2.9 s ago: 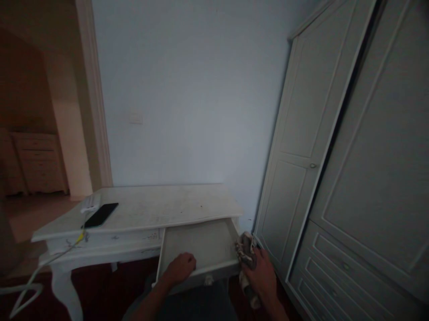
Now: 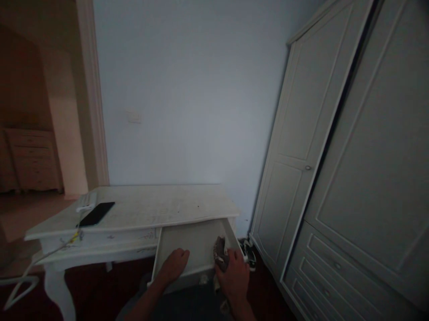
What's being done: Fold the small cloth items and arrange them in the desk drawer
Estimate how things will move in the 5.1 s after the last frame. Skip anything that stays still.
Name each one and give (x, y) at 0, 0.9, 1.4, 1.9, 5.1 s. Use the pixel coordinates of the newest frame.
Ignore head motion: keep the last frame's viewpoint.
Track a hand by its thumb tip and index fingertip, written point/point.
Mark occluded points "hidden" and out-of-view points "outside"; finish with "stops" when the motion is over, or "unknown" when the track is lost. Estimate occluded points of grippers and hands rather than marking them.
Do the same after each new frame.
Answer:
patterned grey-brown cloth: (221, 256) (198, 263) (216, 273) (234, 267) (242, 238)
left hand: (185, 252)/(186, 261) (182, 253)/(183, 261) (186, 254)/(185, 263) (185, 253)/(185, 263) (193, 280)/(191, 276)
right hand: (220, 264)/(225, 252) (198, 277)/(203, 260) (216, 282)/(222, 268) (227, 275)/(235, 270) (236, 230)/(233, 228)

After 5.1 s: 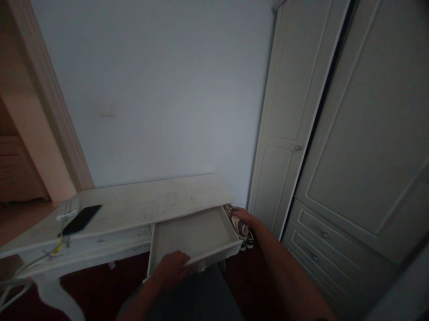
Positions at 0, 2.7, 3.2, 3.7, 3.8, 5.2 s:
patterned grey-brown cloth: (237, 223) hidden (236, 218) (238, 243) (239, 250) (158, 275)
left hand: (191, 269)/(189, 265) (193, 271)/(193, 263) (193, 271)/(192, 263) (194, 263)/(193, 258) (193, 258)/(193, 255) (167, 287)/(161, 255)

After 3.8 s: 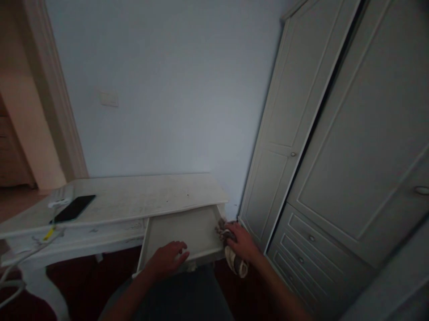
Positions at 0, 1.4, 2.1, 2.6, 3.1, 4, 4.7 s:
patterned grey-brown cloth: (231, 247) (151, 266) (145, 269) (154, 239) (139, 264) (146, 259) (153, 230)
left hand: (186, 252)/(186, 250) (159, 278)/(156, 247) (148, 270)/(152, 250) (154, 225)/(154, 219) (142, 241)/(138, 238) (144, 246)/(136, 238) (154, 218)/(145, 215)
right hand: (228, 242)/(223, 232) (143, 274)/(149, 245) (194, 241)/(196, 240) (195, 242)/(196, 241) stops

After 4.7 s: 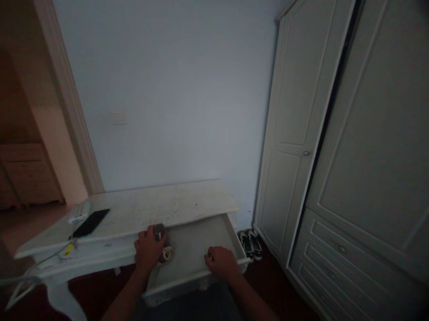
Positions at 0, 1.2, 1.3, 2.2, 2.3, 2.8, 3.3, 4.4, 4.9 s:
patterned grey-brown cloth: (162, 243) (159, 258) (158, 269) (156, 272) (156, 275) (161, 242) hidden hidden hidden
left hand: (163, 231)/(155, 228) (159, 246)/(152, 239) (157, 255)/(151, 248) (157, 255)/(151, 245) (156, 262)/(150, 253) (162, 230)/(154, 228) unknown

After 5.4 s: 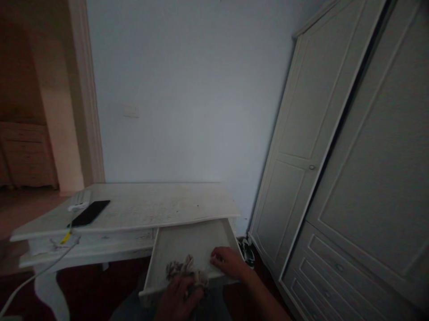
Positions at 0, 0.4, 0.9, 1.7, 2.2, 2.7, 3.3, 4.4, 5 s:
patterned grey-brown cloth: (185, 273) (213, 263) (141, 289) (170, 269) (151, 269) (198, 261) (149, 273) (164, 277) (172, 281)
left hand: (186, 299)/(201, 292) (220, 294)/(227, 266) (128, 305)/(147, 276) (169, 299)/(189, 272) (151, 301)/(173, 274) (199, 295)/(214, 271) (145, 301)/(170, 278) (161, 301)/(185, 289) (167, 302)/(183, 306)

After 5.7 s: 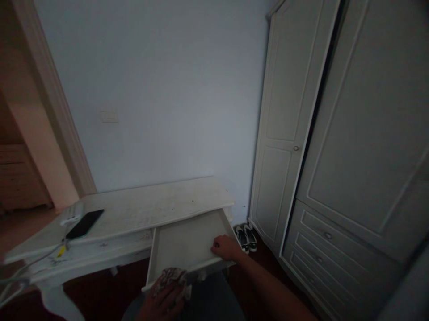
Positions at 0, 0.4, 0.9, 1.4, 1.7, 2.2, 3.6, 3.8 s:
patterned grey-brown cloth: (172, 280) (197, 266) (219, 254) (247, 256) (205, 280) (223, 217) (169, 252) (184, 257)
left hand: (180, 308)/(182, 303) (196, 282)/(205, 259) (212, 237)/(218, 233) (183, 260)/(182, 262) (185, 261)/(183, 269) (183, 261)/(181, 270) (175, 261)/(179, 267) (171, 259)/(174, 266)
right hand: (212, 250)/(214, 250) (216, 233)/(215, 236) (213, 268)/(217, 238) (251, 268)/(247, 249) (207, 293)/(206, 276) (219, 230)/(221, 218) (169, 263)/(164, 256) (188, 263)/(183, 263)

